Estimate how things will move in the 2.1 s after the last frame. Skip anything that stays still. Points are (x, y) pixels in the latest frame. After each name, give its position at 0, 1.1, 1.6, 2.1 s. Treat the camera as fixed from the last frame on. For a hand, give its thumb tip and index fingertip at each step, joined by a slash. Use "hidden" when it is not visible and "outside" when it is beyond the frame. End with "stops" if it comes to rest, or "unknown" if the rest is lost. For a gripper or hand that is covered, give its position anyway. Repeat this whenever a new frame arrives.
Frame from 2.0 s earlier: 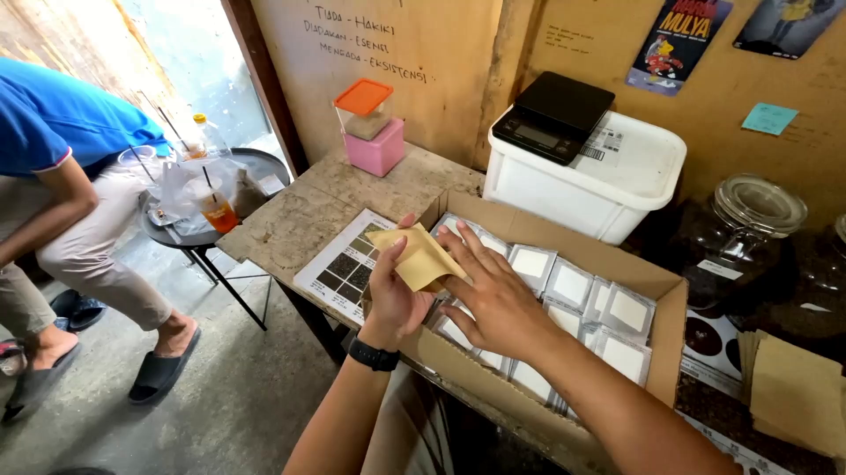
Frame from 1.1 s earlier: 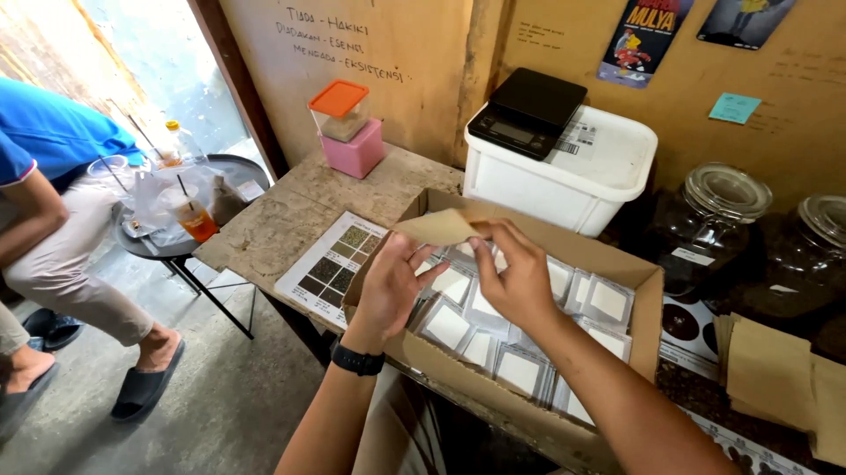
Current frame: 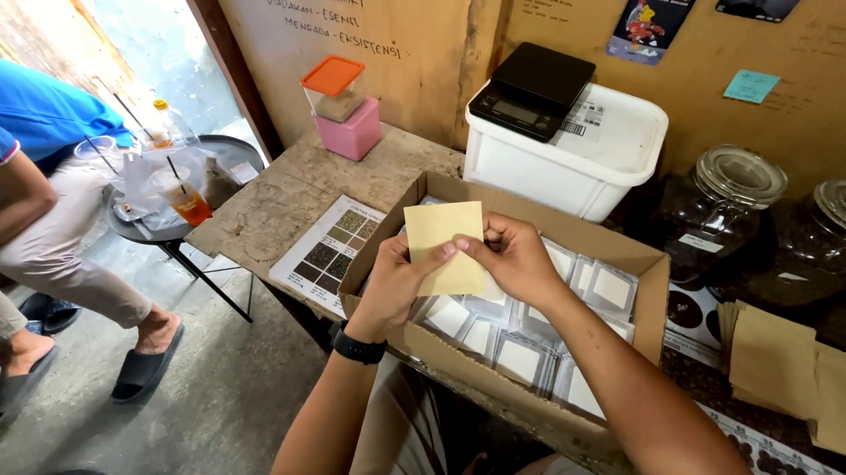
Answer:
kraft paper pouch: (446, 247) (450, 272) (487, 222) (564, 158)
left hand: (466, 244)/(460, 240) (450, 241)/(443, 249) (460, 265)/(461, 265) (462, 261)/(463, 267)
right hand: (459, 240)/(461, 239) (456, 248)/(459, 262) (515, 196)/(502, 200) (574, 174)/(580, 166)

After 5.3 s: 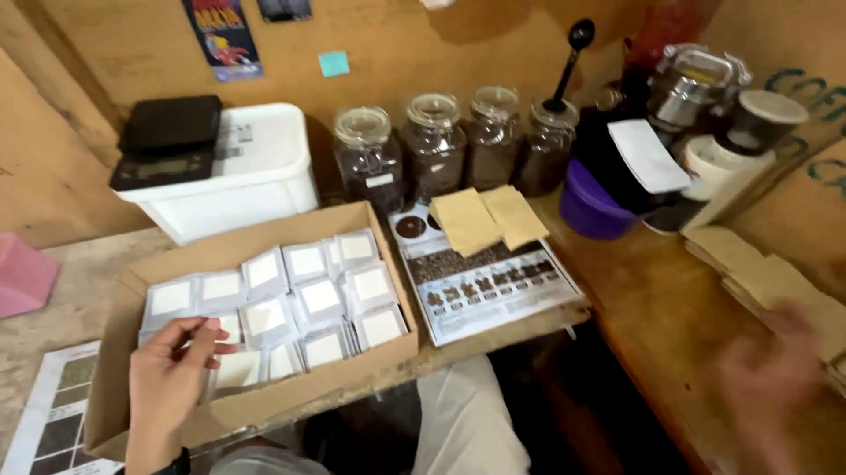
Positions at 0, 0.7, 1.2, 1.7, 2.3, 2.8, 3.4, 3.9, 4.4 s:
kraft paper pouch: (465, 219) (465, 219) (464, 217) (358, 261) (266, 321) (268, 313) (256, 302) (258, 306) (289, 324)
left hand: (214, 321)/(219, 331) (214, 322)/(220, 332) (212, 324)/(219, 332) (221, 331)/(227, 330) (228, 335)/(222, 335) (200, 320)/(182, 314) (279, 317)/(280, 328) (274, 320)/(283, 326) (281, 324)/(276, 330)

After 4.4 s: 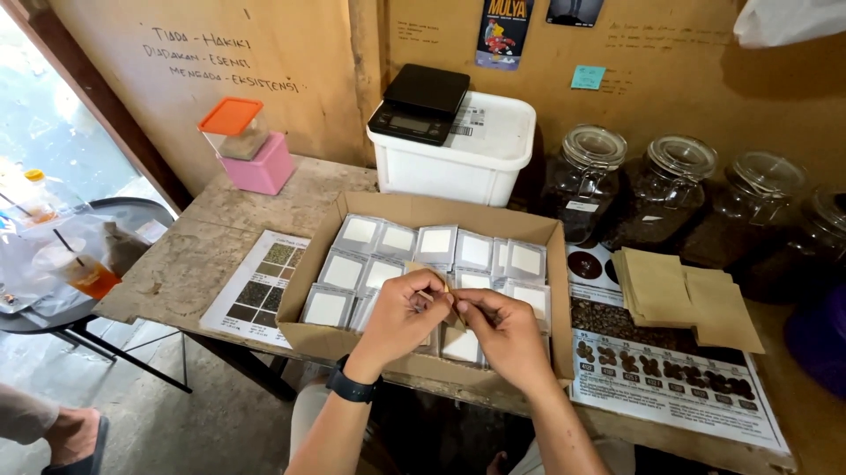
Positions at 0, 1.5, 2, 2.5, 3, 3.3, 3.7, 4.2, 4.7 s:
kraft paper pouch: (453, 301) (413, 270) (408, 263) (406, 259) (420, 259) (413, 263) (423, 275) stops
left hand: (457, 299)/(450, 301) (380, 242)/(411, 239) (386, 244)/(396, 232) (379, 242)/(387, 225) (406, 249)/(400, 231) (411, 253)/(398, 232) (416, 264)/(412, 228) (406, 262)/(408, 220) (409, 261)/(396, 214)
right hand: (463, 306)/(451, 294) (425, 307)/(422, 298) (425, 316)/(433, 290) (421, 320)/(432, 288) (439, 299)/(443, 293) (437, 301)/(434, 295) (410, 319)/(429, 335) (407, 329)/(432, 338) (405, 338)/(420, 333)

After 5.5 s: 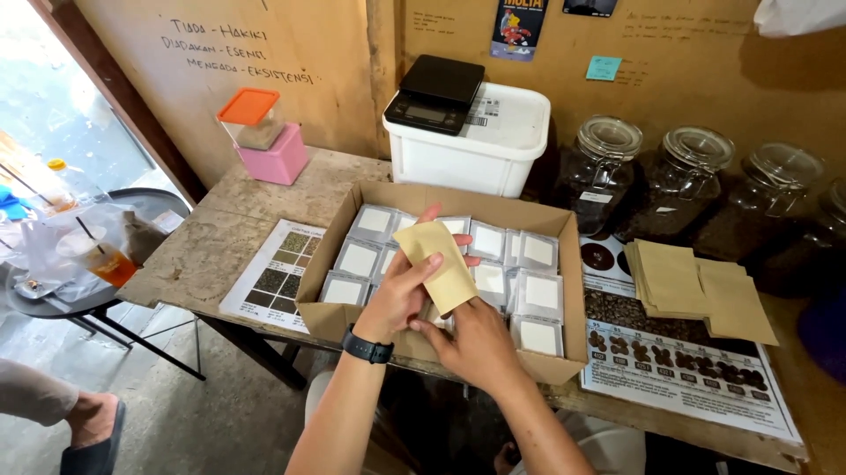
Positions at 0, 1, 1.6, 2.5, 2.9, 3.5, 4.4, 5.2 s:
kraft paper pouch: (438, 265) (429, 244) (425, 244) (427, 242) stops
white drip coffee filter sachet: (538, 249) (538, 249) (537, 243) (536, 235) (532, 225) (471, 256) (475, 263) (465, 258)
left hand: (437, 261)/(433, 209) (400, 224)/(412, 212) (391, 220)/(409, 210) (391, 218)/(413, 211) (392, 217)/(403, 210) (395, 219)/(401, 210) (417, 227)/(406, 209) (407, 225)/(407, 215)
right hand: (412, 324)/(440, 313) (452, 307)/(445, 296) (541, 256)/(533, 256) (536, 241)/(537, 239) (563, 215)/(544, 218) (472, 264)/(487, 264) (473, 262)/(478, 264) (469, 273)/(470, 263)

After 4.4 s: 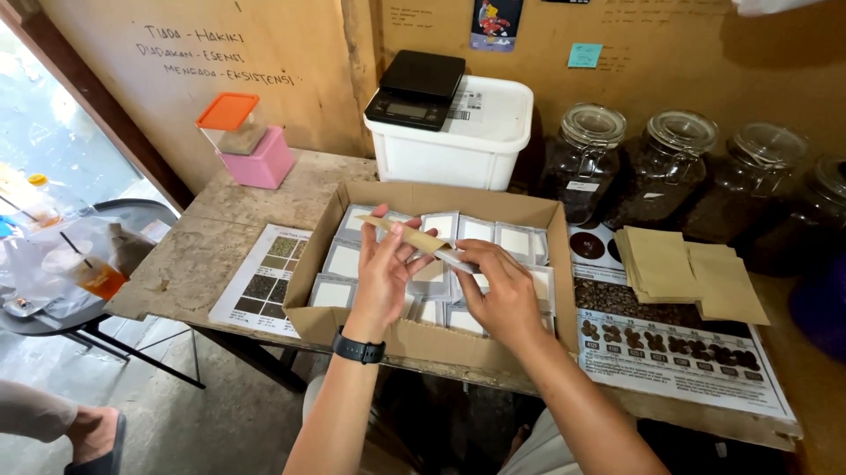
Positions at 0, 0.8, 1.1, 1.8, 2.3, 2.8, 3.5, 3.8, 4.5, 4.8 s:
left hand: (398, 225)/(387, 207) (388, 224)/(389, 213) (385, 229)/(386, 214) (412, 226)/(418, 213) (413, 235)/(411, 211) (437, 250)/(422, 207) stops
right hand: (456, 259)/(459, 260) (451, 269)/(451, 259) (440, 282)/(435, 255) (424, 316)/(428, 276) (423, 318)/(431, 282) (423, 313)/(426, 269) (424, 314)/(423, 261) stops

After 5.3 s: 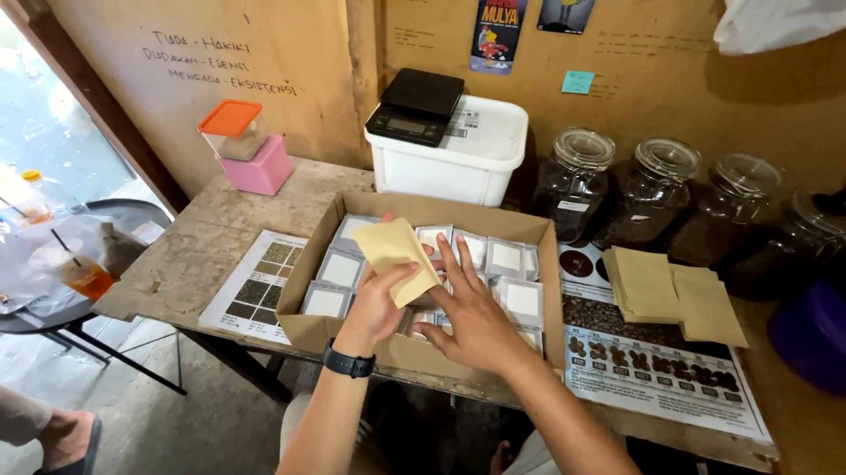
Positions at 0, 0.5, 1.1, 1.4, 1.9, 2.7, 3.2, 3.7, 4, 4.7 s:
kraft paper pouch: (397, 260) (397, 260) (398, 261) (397, 261) (408, 256) (454, 243) (446, 253) (460, 285) (452, 283) (436, 289)
left hand: (427, 261)/(412, 221) (425, 258)/(413, 223) (423, 260)/(408, 225) (420, 256)/(407, 223) (420, 265)/(405, 236) (438, 277)/(427, 242) (437, 266)/(431, 247) (450, 287)/(444, 273) (437, 278)/(434, 271) (444, 274)/(434, 269)
right hand: (420, 329)/(419, 277) (419, 330)/(420, 280) (419, 331)/(419, 276) (419, 331)/(419, 282) (445, 287)/(455, 266) (493, 266)/(490, 268) (483, 268)/(495, 253) (501, 268)/(483, 254) (475, 277)/(478, 269) (456, 285)/(460, 283)

